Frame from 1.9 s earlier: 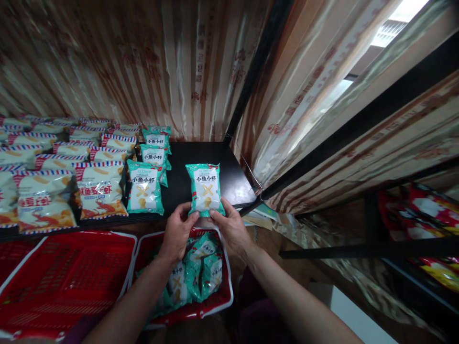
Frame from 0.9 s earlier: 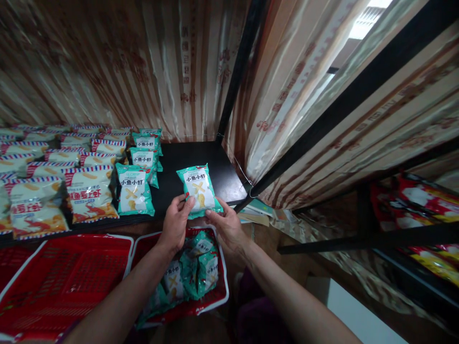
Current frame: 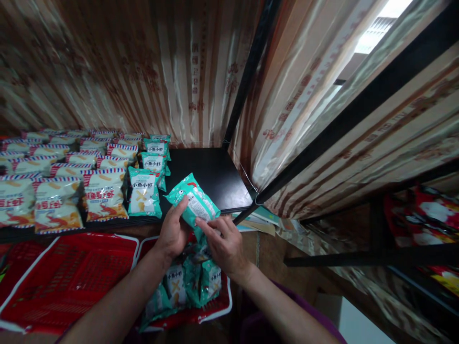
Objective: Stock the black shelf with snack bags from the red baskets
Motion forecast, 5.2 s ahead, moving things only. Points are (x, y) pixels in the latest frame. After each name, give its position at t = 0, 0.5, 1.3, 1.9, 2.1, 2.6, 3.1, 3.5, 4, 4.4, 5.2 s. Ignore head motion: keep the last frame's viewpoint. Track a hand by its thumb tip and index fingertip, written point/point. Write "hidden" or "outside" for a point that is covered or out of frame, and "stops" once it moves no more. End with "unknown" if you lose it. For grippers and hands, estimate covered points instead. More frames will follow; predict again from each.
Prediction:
teal and white snack bag: (194, 203) (199, 228) (200, 243) (201, 226) (196, 217) (193, 209) (195, 211) (204, 204) (204, 197) (196, 152) (185, 143)
left hand: (190, 196)/(193, 198) (200, 222)/(202, 215) (205, 241)/(209, 234) (200, 218)/(205, 215) (193, 208)/(201, 208) (187, 200)/(201, 200) (188, 201)/(198, 199) (190, 203)/(196, 189) (201, 216)/(197, 194) (189, 168)/(187, 155) (185, 156)/(182, 149)
right hand: (210, 234)/(196, 221) (221, 205)/(215, 199) (209, 211)/(208, 215) (219, 207)/(217, 204) (220, 213)/(220, 200) (213, 226)/(213, 216) (205, 234)/(203, 216) (205, 227)/(212, 203) unknown

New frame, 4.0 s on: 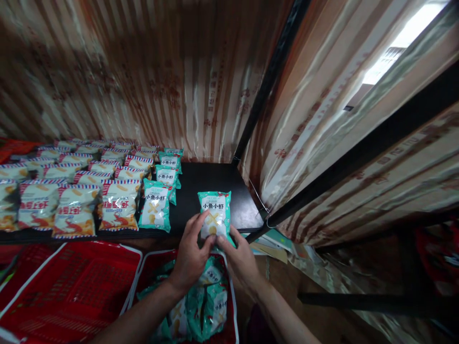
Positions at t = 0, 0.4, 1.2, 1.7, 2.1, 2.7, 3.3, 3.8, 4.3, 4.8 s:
teal and white snack bag: (215, 216) (209, 169) (196, 158) stops
teal and white snack bag: hidden hidden hidden hidden hidden (148, 313) (189, 270) (208, 262) (202, 227) (204, 216)
left hand: (211, 235)/(208, 212) (201, 184)/(199, 171) (196, 171)/(193, 164) (198, 172)/(196, 165) (203, 187)/(206, 180) (157, 303)/(147, 291) (190, 282)/(187, 251) (203, 225)/(203, 221) (181, 204)/(179, 209) (179, 201)/(175, 207)

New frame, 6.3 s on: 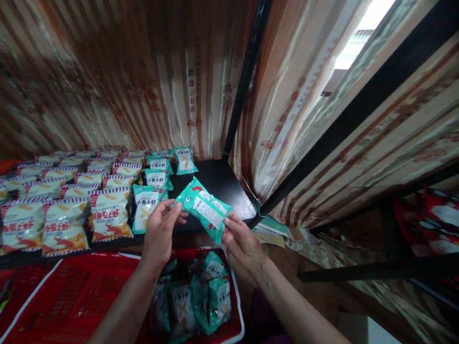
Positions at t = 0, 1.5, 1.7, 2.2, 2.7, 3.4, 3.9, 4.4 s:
teal and white snack bag: (204, 209) (195, 209) (195, 211) (194, 212) (197, 209) (196, 212) (211, 206) (201, 217)
left hand: (182, 202)/(178, 203) (186, 205)/(179, 201) (184, 204)/(178, 201) (181, 203)/(175, 206) (192, 207)/(191, 204) (198, 213)/(193, 205) (190, 210)/(190, 203) (187, 204)/(186, 205)
right hand: (224, 220)/(224, 213) (222, 222)/(221, 205) (221, 225)/(216, 209) (214, 226)/(216, 213) (214, 228)/(216, 219) (209, 239)/(206, 213) (221, 220)/(217, 208) (214, 227)/(208, 221)

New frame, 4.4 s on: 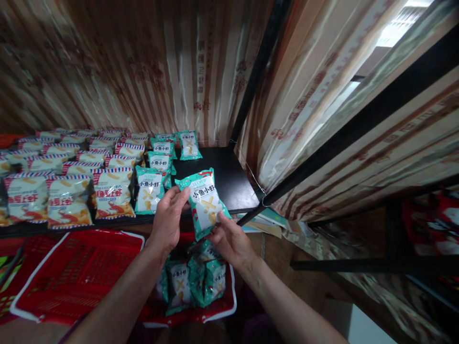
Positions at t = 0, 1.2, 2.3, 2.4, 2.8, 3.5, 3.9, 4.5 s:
teal and white snack bag: (205, 202) (205, 198) (201, 197) (203, 200) (204, 199) (204, 198) (204, 196) (212, 193)
left hand: (191, 188)/(190, 189) (205, 201)/(202, 197) (197, 194)/(194, 188) (196, 195)/(197, 193) (198, 194)/(198, 196) (197, 193)/(197, 192) (199, 194)/(196, 190) (200, 197)/(195, 189)
right hand: (218, 213)/(211, 207) (214, 214)/(212, 206) (208, 218)/(210, 215) (207, 220)/(210, 214) (212, 217)/(210, 216) (213, 219)/(210, 215) (220, 212)/(216, 207) (219, 219)/(222, 221)

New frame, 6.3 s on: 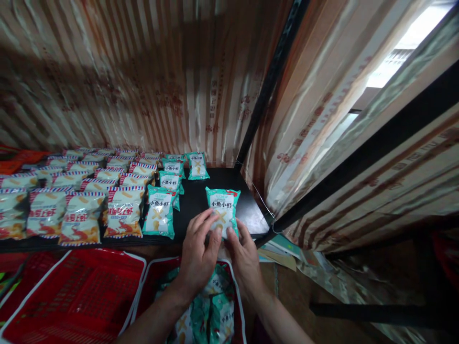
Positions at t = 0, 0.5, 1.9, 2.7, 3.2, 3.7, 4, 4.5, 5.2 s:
teal and white snack bag: (222, 212) (205, 179) (198, 174) stops
teal and white snack bag: (217, 281) (217, 281) (217, 281) (217, 281) (214, 282) (209, 275) (213, 255) (221, 243) (215, 242)
left hand: (216, 229)/(219, 216) (204, 205)/(200, 190) (203, 189)/(199, 181) (189, 306)/(197, 294) (207, 289)/(206, 273) (198, 277)/(198, 268) (206, 255)/(203, 254) (211, 229)/(215, 224) (206, 228)/(207, 226)

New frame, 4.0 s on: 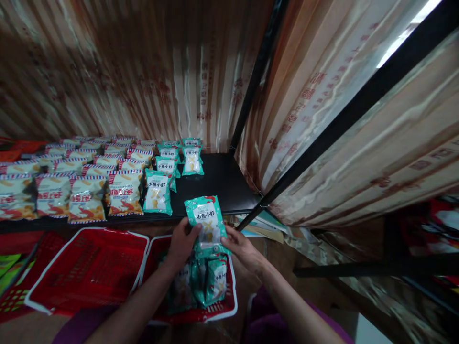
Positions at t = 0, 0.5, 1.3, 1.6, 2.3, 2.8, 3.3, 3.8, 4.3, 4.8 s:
teal and white snack bag: (207, 224) (213, 213) (208, 213) (209, 212) (209, 202) (210, 202) (210, 203) (208, 207) (207, 209) (223, 196)
left hand: (201, 224)/(198, 225) (204, 201)/(208, 199) (199, 201)/(201, 200) (197, 202)/(200, 200) (205, 204)/(204, 199) (206, 204)/(204, 199) (202, 204)/(203, 200) (197, 199)/(200, 199) (196, 197)/(199, 199) (202, 205)/(203, 200)
right hand: (222, 239)/(214, 230) (222, 228)/(217, 219) (215, 231)/(210, 224) (217, 227)/(212, 222) (216, 226)/(213, 217) (216, 227)/(214, 216) (218, 224)/(214, 217) (216, 226)/(212, 220) (217, 229)/(212, 225) (226, 216)/(226, 218)

